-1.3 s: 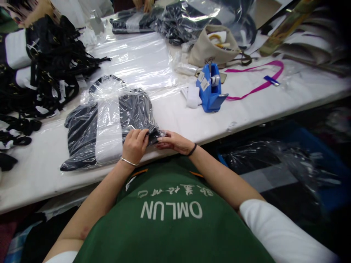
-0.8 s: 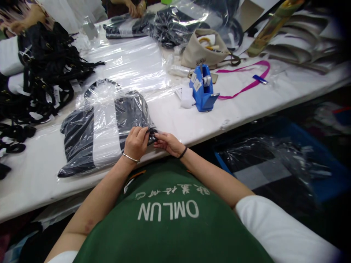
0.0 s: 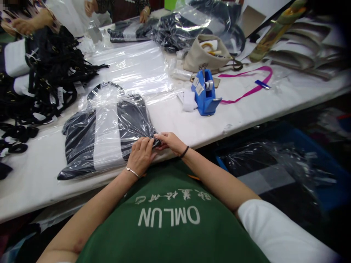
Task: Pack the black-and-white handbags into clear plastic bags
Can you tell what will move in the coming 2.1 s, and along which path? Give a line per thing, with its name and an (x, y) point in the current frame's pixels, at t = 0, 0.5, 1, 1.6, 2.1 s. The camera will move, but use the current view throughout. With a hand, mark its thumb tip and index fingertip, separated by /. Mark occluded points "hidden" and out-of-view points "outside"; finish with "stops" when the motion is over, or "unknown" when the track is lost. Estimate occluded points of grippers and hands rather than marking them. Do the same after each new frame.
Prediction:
left hand: (155, 151)/(153, 139) (153, 152)/(158, 142) (152, 152)/(160, 143) (154, 151)/(159, 142) (154, 149)/(157, 141)
right hand: (152, 135)/(157, 140) (160, 138)/(167, 144) (219, 89)/(213, 94) (199, 116)/(202, 120) (156, 140)/(164, 139)

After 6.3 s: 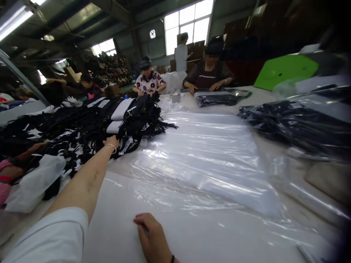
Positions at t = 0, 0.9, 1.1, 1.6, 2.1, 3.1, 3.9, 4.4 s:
black handbag with white band and hang tag: (115, 132) (126, 258) (140, 232) (145, 258) outside outside outside outside
right hand: (140, 227)/(133, 223) (221, 257)/(201, 252) outside outside outside (138, 258)/(140, 256) (131, 202)/(137, 200) (136, 190)/(144, 196)

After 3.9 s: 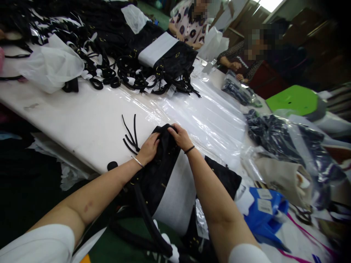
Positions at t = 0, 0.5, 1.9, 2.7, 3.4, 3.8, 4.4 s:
black handbag with white band and hang tag: (178, 188) (181, 187) (180, 188) (174, 184) (175, 183) (176, 184) (173, 183)
right hand: (167, 128)/(166, 130) (160, 125)/(162, 132) (162, 124)/(161, 129) (162, 126)/(160, 128) (225, 166)/(223, 170) (227, 167)/(231, 159) (210, 167)/(213, 160)

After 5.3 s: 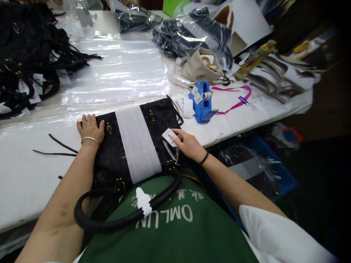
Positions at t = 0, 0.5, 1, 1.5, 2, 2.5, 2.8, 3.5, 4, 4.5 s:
black handbag with white band and hang tag: (137, 144) (140, 147) (141, 150) (141, 147) stops
left hand: (103, 122)/(93, 115) (103, 123)/(93, 116) (100, 120)/(97, 115) (111, 97)/(110, 95) (118, 111)/(119, 111) (110, 114)/(110, 116) (92, 122)/(92, 120) (88, 113)/(89, 116) outside (19, 173)/(24, 175)
right hand: (172, 140)/(169, 133) (141, 104)/(140, 95) (123, 120)/(117, 113) (123, 119)/(117, 110) (123, 120)/(117, 110) (124, 120)/(116, 114) stops

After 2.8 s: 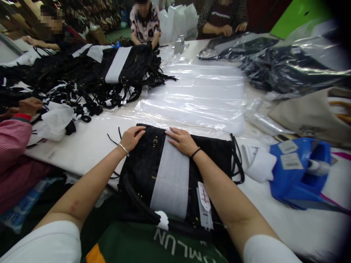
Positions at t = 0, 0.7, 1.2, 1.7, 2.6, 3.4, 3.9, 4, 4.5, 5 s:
left hand: (146, 131)/(146, 129) (146, 123)/(146, 125) (70, 166)/(73, 168) (96, 144)/(97, 146) (172, 114)/(172, 113) (175, 122)/(177, 118) (175, 114)/(174, 116) (175, 117)/(175, 115) (177, 106)/(175, 108) (183, 111)/(182, 114)
right hand: (170, 140)/(166, 132) (170, 140)/(166, 133) (170, 141)/(166, 133) (170, 141)/(166, 133) (170, 140)/(166, 133) (170, 141)/(166, 133) (170, 140)/(167, 132) (170, 141)/(167, 131) (171, 139)/(168, 130) (183, 123)/(182, 117)

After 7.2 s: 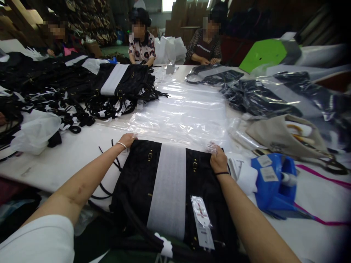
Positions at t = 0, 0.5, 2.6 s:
black handbag with white band and hang tag: (169, 190) (169, 190) (169, 182)

